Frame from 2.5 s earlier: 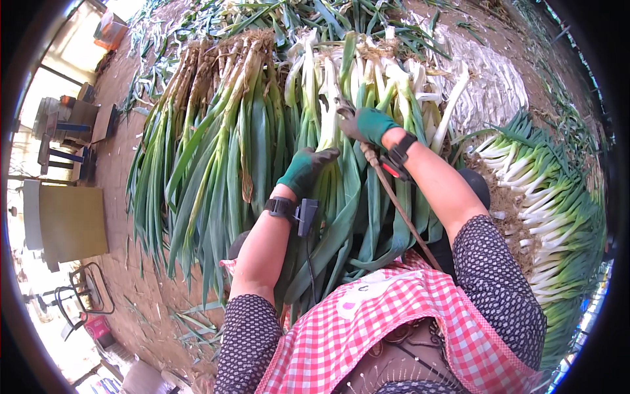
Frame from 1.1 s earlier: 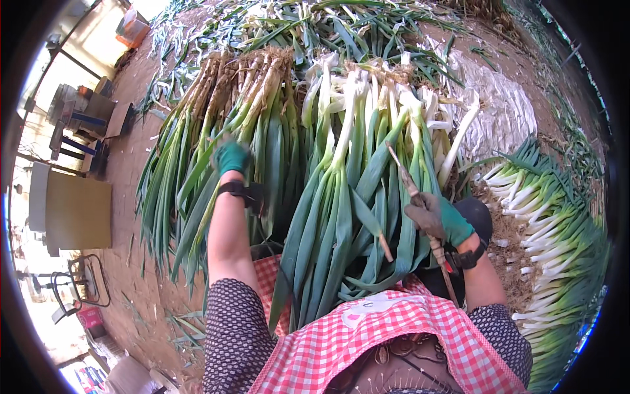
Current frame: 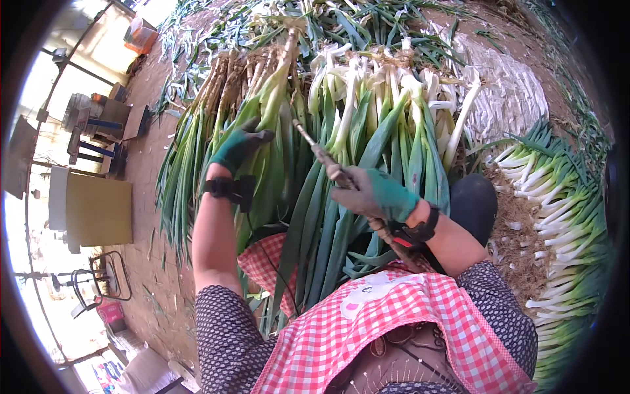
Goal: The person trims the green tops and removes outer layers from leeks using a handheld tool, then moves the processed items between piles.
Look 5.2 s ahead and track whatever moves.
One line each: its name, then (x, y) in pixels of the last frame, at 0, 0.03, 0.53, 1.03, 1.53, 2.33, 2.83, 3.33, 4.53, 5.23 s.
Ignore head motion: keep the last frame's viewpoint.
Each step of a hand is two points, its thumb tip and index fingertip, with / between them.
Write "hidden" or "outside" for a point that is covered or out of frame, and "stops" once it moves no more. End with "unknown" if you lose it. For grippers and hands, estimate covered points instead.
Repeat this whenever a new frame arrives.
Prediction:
air nozzle tool with hose: (337, 173) (333, 173) (321, 141) (322, 146) (322, 115) (412, 129) (418, 146) (394, 136) (333, 168) (309, 135)
long leek with a yellowed leaf: (268, 110) (271, 109) (292, 131) (288, 135) (289, 133) (333, 92) (357, 121) stops
thick leek: hidden hidden hidden hidden hidden hidden hidden (266, 96) (265, 123) (265, 145)
left hand: (267, 134)/(260, 125) (269, 134)/(262, 124) (291, 146)/(286, 137) (287, 149)/(278, 139) (288, 150)/(281, 139) (340, 111)/(338, 112) (248, 139)/(230, 125) (288, 126)/(272, 104) (273, 142)/(264, 142) (298, 148)/(289, 155)
right hand: (336, 192)/(344, 186) (329, 192)/(337, 186) (308, 129)/(325, 139) (306, 141)/(324, 153) (303, 106)/(316, 116) (400, 116)/(395, 127) (407, 145)/(408, 156) (378, 145)/(384, 153) (327, 181)/(336, 186) (291, 142)/(309, 141)

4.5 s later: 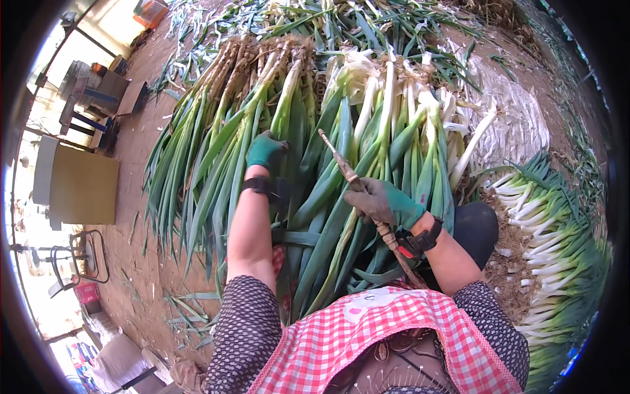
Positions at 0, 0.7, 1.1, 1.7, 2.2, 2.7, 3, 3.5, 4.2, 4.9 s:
air nozzle tool with hose: (352, 178) (330, 139) (333, 149) (333, 151) (328, 111) (329, 102) (327, 127) (355, 126) (412, 170) (392, 165)
thick leek: (281, 116) (279, 141) (282, 131) (296, 122) (288, 127) (285, 130) (266, 130) (304, 124) (330, 128) hidden
slender pale leek: hidden (300, 110) (299, 124) stops
leek with long green leaves: (254, 100) (254, 100) (254, 100) (254, 100) (254, 100) (254, 100) (254, 100) (254, 100) (244, 110) (333, 134)
left hand: (286, 138)/(276, 136) (314, 150)/(301, 154) (278, 141)/(270, 139) (294, 134)/(280, 131) (290, 136)/(276, 139) (284, 142)/(274, 146) (261, 139)/(267, 147) (289, 127)/(298, 143) (261, 126)/(244, 119) (304, 152)/(302, 156)
right hand: (346, 192)/(352, 198) (310, 143)/(328, 145) (321, 150)/(337, 160) (316, 151)/(331, 168) (306, 93)/(322, 108) (307, 86)/(319, 104) (309, 116)/(321, 136) (338, 116)/(342, 133) (408, 175)/(404, 181) (382, 174)/(384, 183)

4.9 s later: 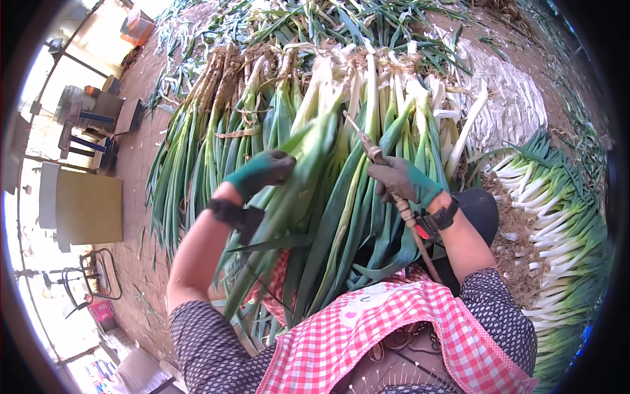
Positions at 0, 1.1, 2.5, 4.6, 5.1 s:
air nozzle tool with hose: (378, 160) (363, 122) (357, 118) (319, 127) (318, 111)
leek with long green leaves: (317, 136) (329, 118) (319, 104) (327, 108) (327, 108)
leek with curved white stalk: (283, 94) (283, 94) (283, 94) (288, 132) (288, 128)
left hand: (290, 157)/(291, 161) (319, 155)/(300, 149) (303, 145)/(299, 149) (285, 182)/(280, 175) (289, 178)/(287, 172)
right hand: (368, 170)/(373, 179) (344, 113)/(356, 125) (341, 111)/(356, 129) (302, 121)/(317, 134) (299, 103)/(314, 114)

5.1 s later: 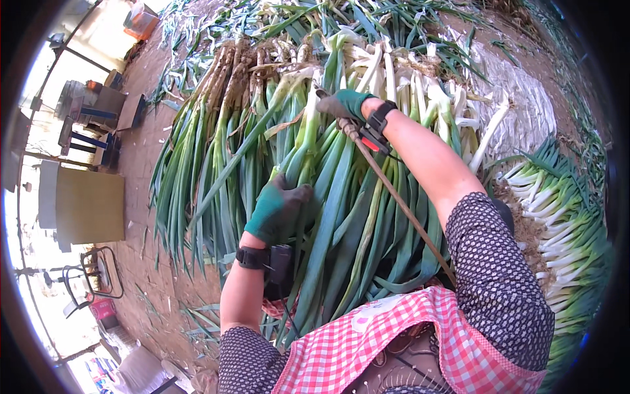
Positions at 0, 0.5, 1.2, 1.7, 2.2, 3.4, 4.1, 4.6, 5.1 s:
air nozzle tool with hose: (337, 113) (381, 153) (489, 197) (482, 182) hidden hidden hidden hidden hidden
leek with curved white stalk: (308, 133) (294, 144) (293, 124) (270, 136) (294, 379) (427, 236) (397, 221) (468, 261) (456, 253)
strip of leek skin and leaf: hidden hidden hidden hidden hidden (432, 243) (523, 232) (552, 218) (533, 230)
left hand: (305, 186)/(303, 178) (274, 177)/(281, 181) (293, 148)/(276, 136) (255, 146)/(243, 142) (258, 371)/(248, 354) (409, 287)/(398, 248) (366, 237)/(361, 235) (436, 282)/(426, 271) (427, 264)/(433, 251)
right hand: (317, 104)/(332, 117) (369, 162)/(383, 169) (487, 198)/(494, 196) (477, 183)/(484, 177) (456, 193)/(429, 157) (491, 204)/(476, 179) (551, 242)/(548, 238) (556, 201)/(549, 184) (536, 211)/(528, 205)

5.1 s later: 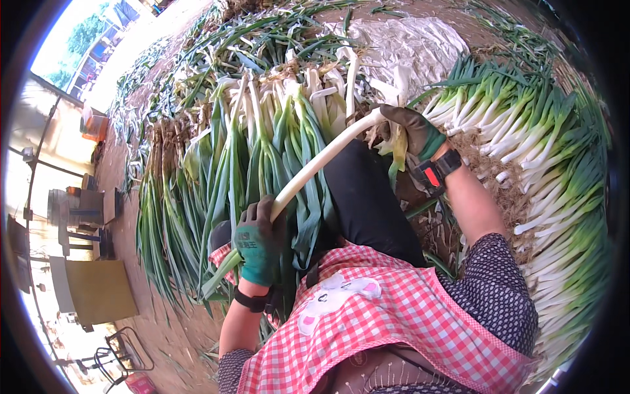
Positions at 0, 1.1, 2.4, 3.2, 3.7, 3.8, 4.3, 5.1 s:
leek with long green leaves: (234, 120) (234, 120) (262, 189) (169, 197) (255, 121) (279, 159) (495, 36) (576, 193)
leek with curved white stalk: (293, 187) (194, 156) (268, 204) (160, 209) (252, 142) (292, 167) (499, 47) (571, 195)
left hand: (277, 208)/(267, 194) (201, 168)/(200, 170) (252, 251)/(240, 231) (183, 213)/(180, 200) (226, 176)/(224, 148) (259, 178)/(269, 146) (459, 55)/(499, 36) (279, 172)/(264, 158)
right hand: (380, 109)/(372, 111) (470, 172)/(472, 167) (255, 44)/(237, 60) (441, 173)/(442, 177) (363, 160)/(353, 115) (340, 169)/(327, 120) (495, 105)/(502, 92) (548, 176)/(552, 179)

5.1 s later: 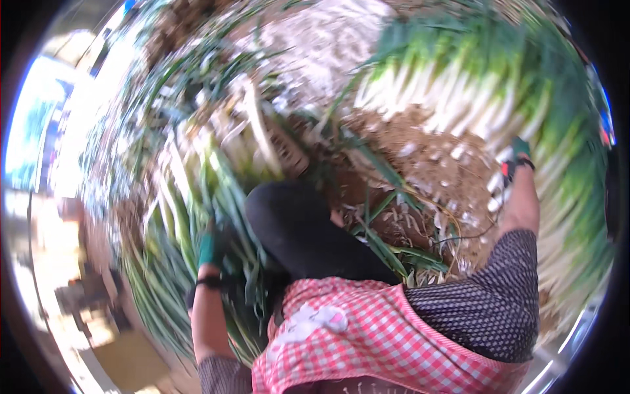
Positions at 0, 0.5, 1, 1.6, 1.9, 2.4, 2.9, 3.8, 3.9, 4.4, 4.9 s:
long leek with a yellowed leaf: hidden (174, 211) (170, 200) (113, 252) (117, 271) (112, 329) (136, 345) (152, 323) (144, 325) (142, 324) (144, 312)
leek with loose white skin: hidden (169, 209) (171, 199) (137, 230) (142, 256) (135, 314) (176, 305) (175, 291) (167, 297) (166, 294) (164, 293)
bunch of outer leek leaves: hidden hidden hidden hidden hidden hidden hidden (179, 94) (182, 106) (154, 202) (373, 39)
left hand: (211, 232)/(194, 223) (189, 216)/(175, 217) (185, 203)/(178, 209) (142, 253)/(143, 244) (139, 271)/(146, 259) (142, 329)/(152, 313) (190, 335)/(187, 324) (186, 312)/(179, 305) (181, 316)/(174, 307) (176, 312)/(172, 301) (172, 307)/(172, 298)
right hand: (495, 119)/(500, 119) (346, 124)/(343, 120) (200, 248)/(207, 240) (125, 196)/(128, 205) (115, 231)/(122, 231) (159, 217)/(138, 166) (97, 140)/(96, 140) (161, 49)/(139, 44) (159, 88)/(144, 77) (135, 221)/(122, 214) (327, 68)/(329, 67)

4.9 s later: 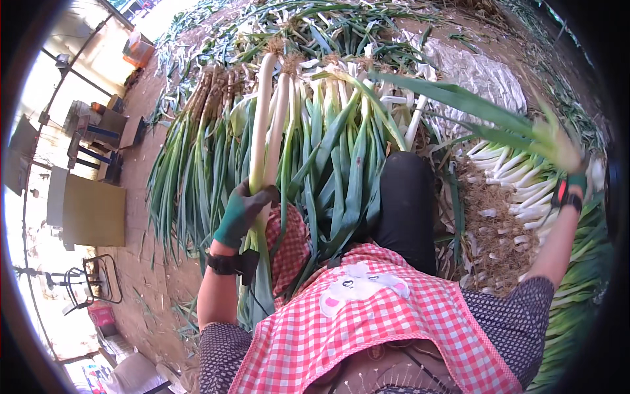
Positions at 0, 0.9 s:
right hand: (507, 127)/(504, 126) outside

